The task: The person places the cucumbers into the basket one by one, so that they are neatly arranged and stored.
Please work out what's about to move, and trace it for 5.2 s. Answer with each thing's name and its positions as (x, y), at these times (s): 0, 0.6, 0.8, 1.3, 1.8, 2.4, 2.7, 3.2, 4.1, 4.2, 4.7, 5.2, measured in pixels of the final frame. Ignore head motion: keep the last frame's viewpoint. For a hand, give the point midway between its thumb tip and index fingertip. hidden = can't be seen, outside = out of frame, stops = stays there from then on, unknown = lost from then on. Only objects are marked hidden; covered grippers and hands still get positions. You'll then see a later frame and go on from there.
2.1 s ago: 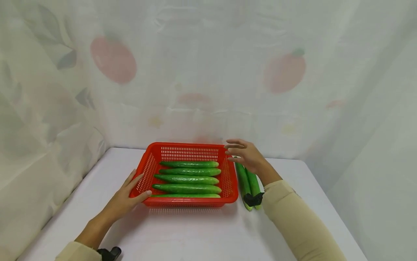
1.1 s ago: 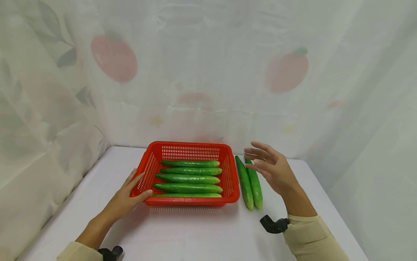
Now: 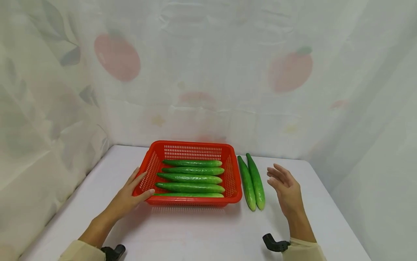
green cucumber: (257, 181) (257, 181) (257, 181) (257, 181) (257, 181) (258, 180) (261, 179) (269, 178) (278, 167) (277, 166) (275, 162) (263, 158)
right hand: (267, 173) (268, 180) (267, 181) (262, 187) (257, 190) (261, 191) (267, 190) (278, 189) (291, 178) (293, 177) (292, 172) (283, 167)

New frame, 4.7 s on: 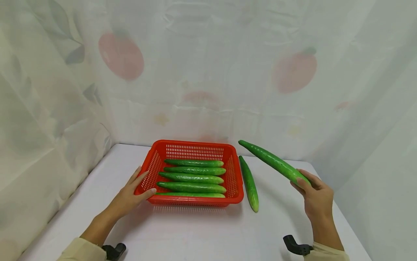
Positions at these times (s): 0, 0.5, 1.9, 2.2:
green cucumber: (277, 163) (265, 159) (211, 161) (202, 165)
right hand: (295, 174) (285, 168) (231, 163) (221, 164)

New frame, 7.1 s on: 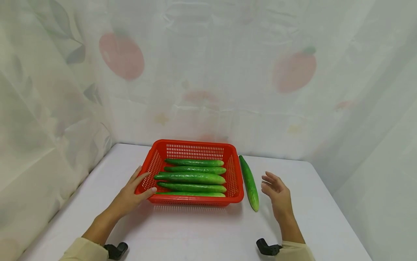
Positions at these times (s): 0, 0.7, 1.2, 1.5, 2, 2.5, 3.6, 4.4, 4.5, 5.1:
green cucumber: (250, 183) (250, 183) (250, 183) (250, 182) (253, 182) (258, 181) (270, 164) (246, 151) (240, 151) (221, 152)
right hand: (259, 179) (256, 187) (249, 191) (248, 193) (254, 193) (265, 192) (286, 176) (264, 162) (260, 160) (241, 157)

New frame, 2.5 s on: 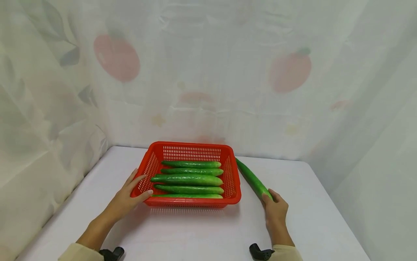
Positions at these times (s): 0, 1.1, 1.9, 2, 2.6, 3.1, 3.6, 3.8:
green cucumber: (255, 181) (268, 165) (243, 152) (238, 152) (218, 153) (209, 157) (199, 161) (197, 162)
right hand: (263, 193) (283, 176) (261, 162) (257, 161) (238, 158) (228, 158) (217, 158) (214, 159)

